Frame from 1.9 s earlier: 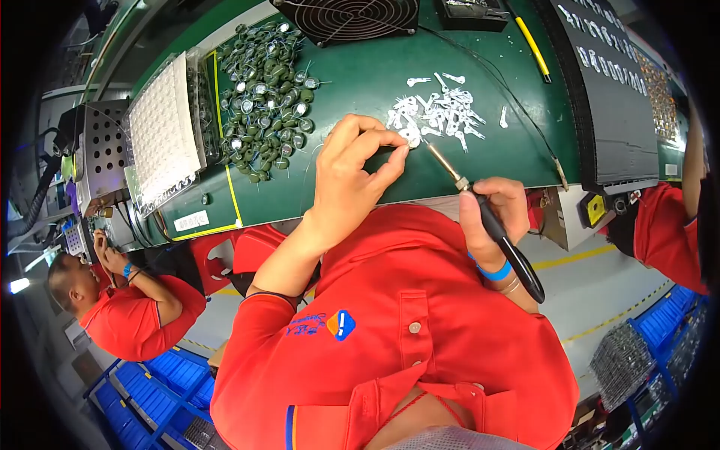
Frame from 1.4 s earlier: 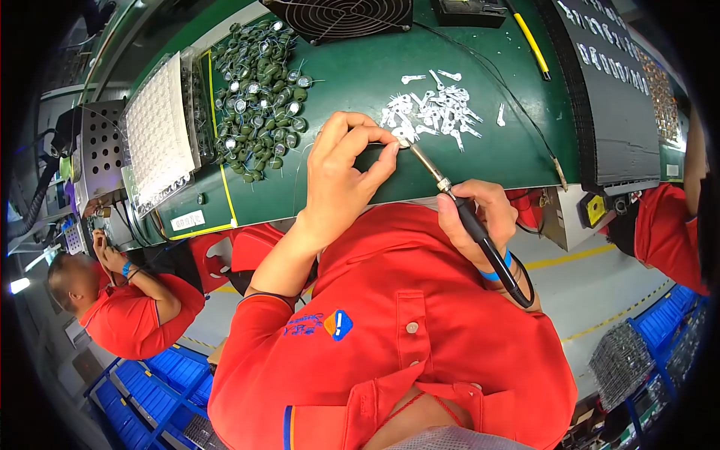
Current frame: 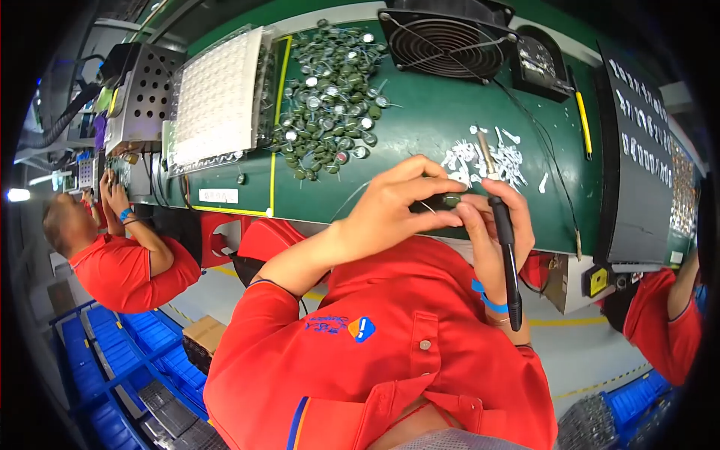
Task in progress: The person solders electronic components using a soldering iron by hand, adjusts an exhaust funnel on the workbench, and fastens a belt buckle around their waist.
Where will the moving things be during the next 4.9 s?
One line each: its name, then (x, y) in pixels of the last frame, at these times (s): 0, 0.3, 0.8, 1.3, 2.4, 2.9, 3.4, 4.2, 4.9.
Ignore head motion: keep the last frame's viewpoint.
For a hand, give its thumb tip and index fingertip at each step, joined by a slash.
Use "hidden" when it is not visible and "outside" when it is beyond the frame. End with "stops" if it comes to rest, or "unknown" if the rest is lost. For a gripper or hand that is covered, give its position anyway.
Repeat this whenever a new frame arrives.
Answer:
soldering iron with black handle: (501, 216) (496, 232) (502, 258) (495, 258) (498, 257) (498, 257) (532, 257) (526, 226) (529, 223)
thin solder wire: (423, 205) (434, 205) (441, 173) (441, 172) (443, 172) (444, 172) (444, 172) (405, 130) (401, 153)
round green component with wires: (449, 200) (444, 200) (440, 171) (438, 170) (440, 172) (440, 172) (441, 171) (400, 132) (398, 150)
small white circuit board: (464, 181) (464, 181) (464, 181) (464, 181) (464, 181) (464, 181) (464, 181) (416, 136) (412, 157)
left hand: (449, 210)/(459, 183) (443, 209)/(449, 192) (446, 182)/(450, 172) (441, 178)/(447, 172) (446, 183)/(450, 175) (446, 182)/(449, 175) (448, 182)/(451, 172) (410, 140)/(418, 119) (404, 160)/(406, 140)
right hand: (464, 206)/(482, 180) (466, 210)/(478, 190) (488, 246)/(498, 225) (479, 246)/(492, 229) (479, 247)/(492, 230) (482, 250)/(495, 231) (511, 240)/(522, 217) (506, 203)/(516, 186) (500, 204)/(515, 185)

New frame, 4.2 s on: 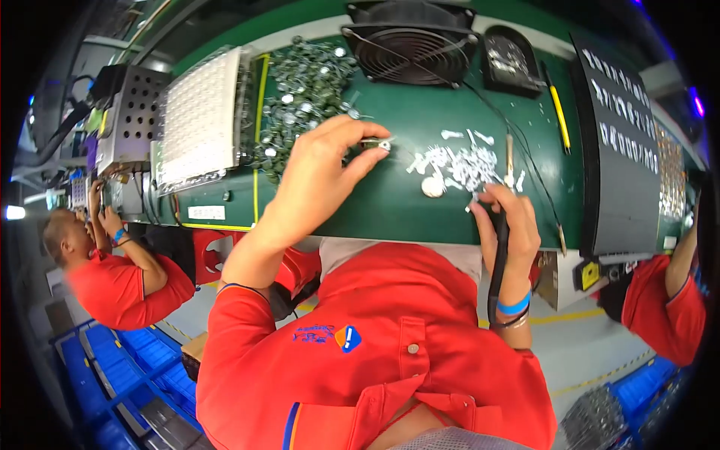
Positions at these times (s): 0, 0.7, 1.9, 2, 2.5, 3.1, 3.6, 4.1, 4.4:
soldering iron with black handle: (503, 225) (506, 222) (471, 261) (470, 260) (485, 249) (488, 225) stops
thin solder wire: (374, 141) (373, 163) (423, 187) (423, 189) (352, 118) (415, 235) (420, 231) (415, 235) (412, 227)
round green component with wires: (370, 143) (371, 161) hidden hidden (381, 172) stops
round green component with wires: hidden hidden hidden hidden (352, 112) (433, 215) (439, 216) (438, 216) (429, 216)
small white circuit board: (385, 145) (384, 166) hidden hidden (391, 180) (391, 180) (391, 180) (391, 180) hidden
small white circuit board: (472, 201) (463, 202) (433, 186) stops
left hand: (379, 150)/(385, 129) (376, 169)/(378, 150) (423, 194)/(427, 186) (424, 193)/(427, 184) (359, 119)/(358, 104) (436, 226)/(445, 202) (436, 226)/(454, 199) (435, 225)/(450, 199) (430, 225)/(434, 207)
right hand: (482, 205)/(488, 186) (475, 205)/(488, 185) (458, 251)/(470, 236) (458, 251)/(469, 236) (470, 245)/(483, 221) (447, 218)/(467, 186) (450, 219)/(474, 184) (447, 224)/(472, 186) (447, 221)/(472, 190)

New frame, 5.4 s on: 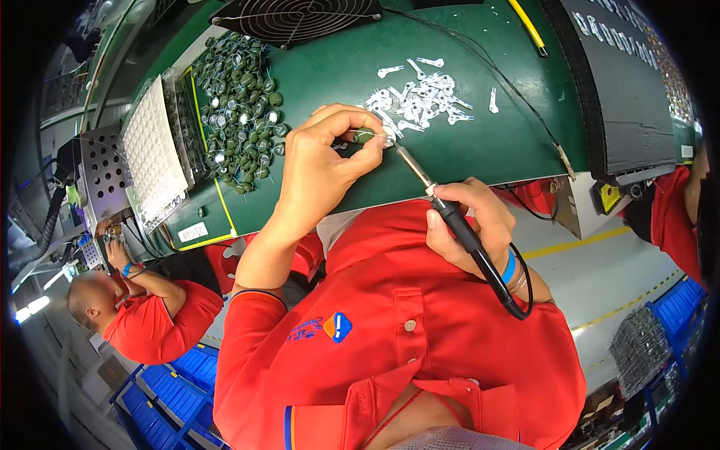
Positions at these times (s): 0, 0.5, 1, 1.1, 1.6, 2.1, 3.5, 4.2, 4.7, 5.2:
soldering iron with black handle: (453, 217) (461, 215) (458, 213) (459, 214) (459, 216) (457, 215) (541, 123) (411, 134) (456, 211) (448, 218)
thin solder wire: (364, 132) (366, 132) (367, 130) (367, 130) (366, 135) (365, 134) (346, 147) (313, 147) (365, 141) (366, 142)
round green component with wires: (363, 136) (365, 137) (365, 136) (365, 136) (364, 140) (364, 140) (342, 150) hidden hidden hidden
small white circuit board: (389, 135) (389, 135) (389, 135) (389, 135) (389, 135) (389, 135) (368, 140) (345, 155) stops
left hand: (372, 140)/(374, 130) (375, 140)/(375, 132) (374, 139)/(376, 131) (375, 139)/(377, 131) (376, 145)/(375, 137) (377, 144)/(374, 136) (359, 154)/(352, 143) (330, 151)/(321, 139) (367, 143)/(365, 135) (366, 146)/(365, 136)
right hand: (433, 207)/(442, 184) (438, 208)/(450, 181) (434, 209)/(444, 183) (435, 209)/(448, 183) (436, 210)/(446, 184) (435, 209)/(445, 184) (491, 84)/(503, 58) (390, 143)/(379, 128) (434, 190)/(435, 166) (427, 209)/(438, 187)

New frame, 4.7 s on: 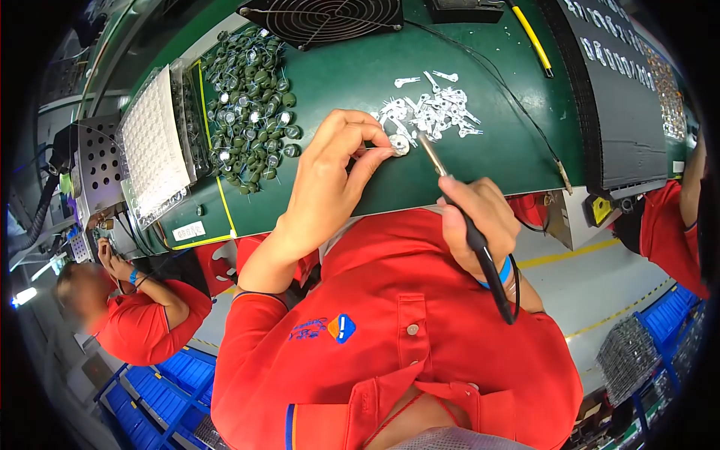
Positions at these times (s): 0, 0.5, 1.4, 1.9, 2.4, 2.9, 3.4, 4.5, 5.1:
soldering iron with black handle: (466, 219) (457, 227) (466, 198) (452, 190) (469, 221) (457, 224) (466, 226) (503, 167) (475, 175)
thin solder wire: (380, 148) (381, 149) (302, 159) (365, 180) (374, 141) (376, 141) (377, 143) (371, 149) (323, 154)
round green component with wires: hidden hidden (310, 128) (384, 172) (377, 144) (376, 143) (377, 145) (377, 150) (338, 159)
small white circuit board: (398, 144) (398, 144) (398, 144) (398, 144) (398, 144) (398, 144) (398, 144) (388, 132) (356, 160)
small white circuit board: hidden hidden hidden hidden hidden hidden hidden (466, 130) (416, 146)
left hand: (382, 150)/(382, 142) (380, 153)/(380, 143) (316, 140)/(303, 115) (389, 184)/(389, 165) (386, 149)/(389, 141) (383, 149)/(386, 142) (384, 152)/(387, 143) (384, 156)/(384, 145) (340, 167)/(335, 147)
right hand: (445, 199)/(449, 176) (437, 217)/(449, 196) (425, 203)/(432, 170) (409, 175)/(422, 142) (443, 209)/(448, 183) (439, 216)/(450, 194) (444, 218)/(457, 197) (473, 139)/(487, 117) (437, 152)/(446, 133)

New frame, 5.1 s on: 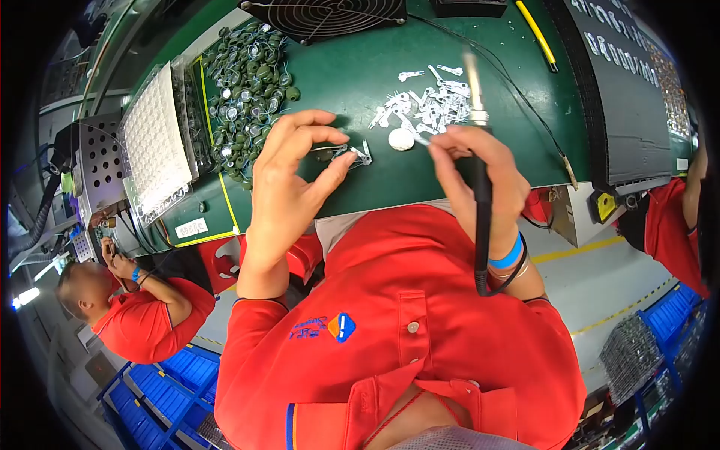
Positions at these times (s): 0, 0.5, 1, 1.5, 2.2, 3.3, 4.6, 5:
soldering iron with black handle: (481, 169) (487, 136) (502, 197) (461, 225) (475, 209) (472, 200) (474, 182) (465, 192)
thin solder wire: (327, 148) (355, 145) (384, 142) (390, 146) (274, 107) (380, 198) hidden hidden
small white circuit board: (422, 139) (397, 135) stops
left hand: (344, 161)/(339, 141) (395, 166)/(406, 141) (385, 153)/(382, 142) (389, 152)/(387, 139) (298, 100)/(286, 90) (405, 186)/(410, 160) (414, 181)/(420, 154) (411, 186)/(413, 158)
right hand: (442, 146)/(452, 126) (441, 117)/(449, 86) (472, 169)/(472, 137) (439, 213)/(452, 195) (449, 196)/(459, 165) (427, 187)/(439, 150) (429, 170)/(439, 140) (425, 173)/(438, 152)

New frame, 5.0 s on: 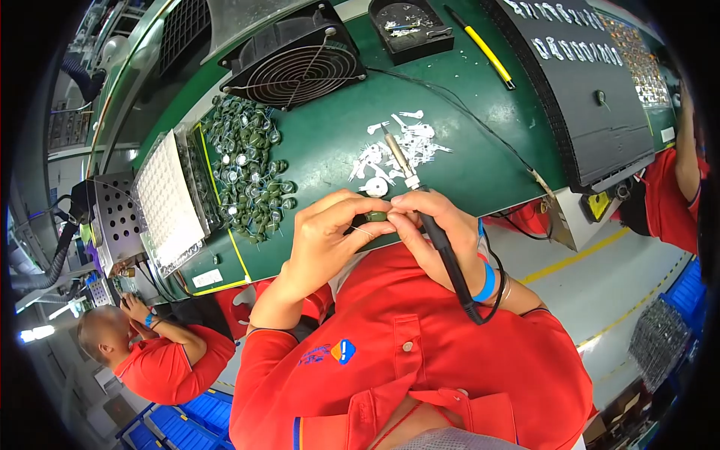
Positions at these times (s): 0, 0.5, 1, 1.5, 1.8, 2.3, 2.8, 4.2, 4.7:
soldering iron with black handle: (432, 226) (451, 235) (446, 251) (445, 248) (445, 246) (443, 249) (442, 248) (538, 190) (425, 213)
thin solder wire: hidden (352, 186) (354, 188) (356, 190) (357, 191) (357, 190) (358, 191) (333, 220) (347, 225)
round green component with wires: (376, 216) (352, 190) (354, 189) (357, 189) (358, 191) (358, 191) (357, 192) (330, 202) hidden
round green component with wires: (600, 98) (600, 98) (600, 98) (600, 98) (600, 98) (600, 98) (600, 98) (471, 149) (367, 201)
left hand: (388, 227)/(385, 203) (366, 191)/(365, 184) unknown
right hand: (397, 215)/(401, 196) (418, 229)/(422, 207) (427, 244)/(435, 222) (424, 243)/(431, 225) (426, 243)/(434, 225) (426, 244)/(430, 225) (426, 243)/(431, 224) (501, 158)/(518, 149) (386, 203)/(386, 193)

